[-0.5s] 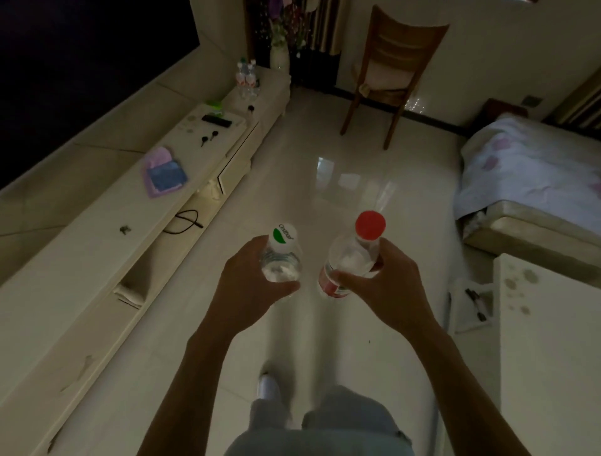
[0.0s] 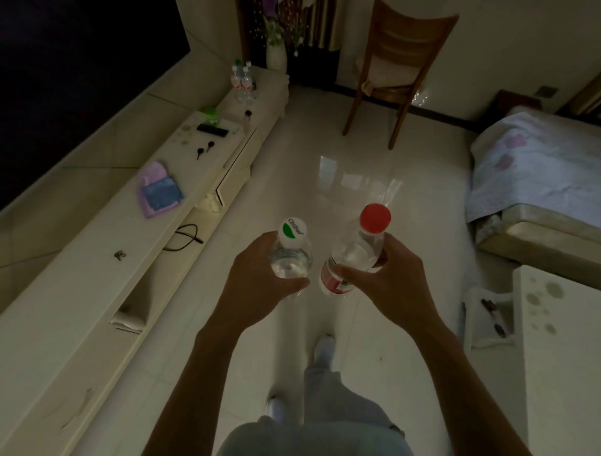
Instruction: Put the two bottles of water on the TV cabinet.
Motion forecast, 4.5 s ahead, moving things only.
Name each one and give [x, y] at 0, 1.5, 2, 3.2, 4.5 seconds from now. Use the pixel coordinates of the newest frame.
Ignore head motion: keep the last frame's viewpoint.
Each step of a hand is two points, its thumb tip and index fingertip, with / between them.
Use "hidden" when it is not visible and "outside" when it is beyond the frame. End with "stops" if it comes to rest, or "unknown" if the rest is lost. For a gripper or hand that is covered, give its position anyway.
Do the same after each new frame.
clear water bottle with white and green cap: [291, 254] [330, 59] [346, 36] [373, 0] outside
clear water bottle with red cap and red label: [354, 251] [370, 59] [378, 38] outside outside
left hand: [311, 281]/[294, 240] [342, 72]/[332, 52] [357, 51]/[349, 29] [384, 7]/outside outside
right hand: [334, 270]/[357, 234] [358, 62]/[373, 54] [368, 41]/[380, 35] outside outside

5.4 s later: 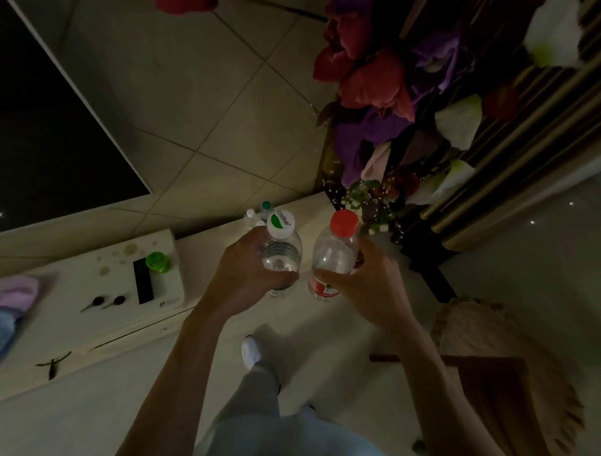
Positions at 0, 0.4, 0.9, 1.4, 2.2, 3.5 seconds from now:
clear water bottle with white and green cap: [280, 251] [252, 192] [243, 196] [257, 230] [266, 247] [269, 250]
clear water bottle with red cap and red label: [334, 256] [306, 191] [289, 181] [289, 214] [281, 236] [284, 244]
left hand: [298, 272]/[282, 235] [268, 210]/[253, 180] [262, 205]/[237, 186] [272, 235]/[251, 224] [275, 251]/[260, 242] [276, 254]/[262, 246]
right hand: [312, 275]/[337, 240] [289, 206]/[309, 180] [280, 196]/[290, 172] [282, 224]/[287, 209] [275, 246]/[282, 231] [278, 253]/[286, 237]

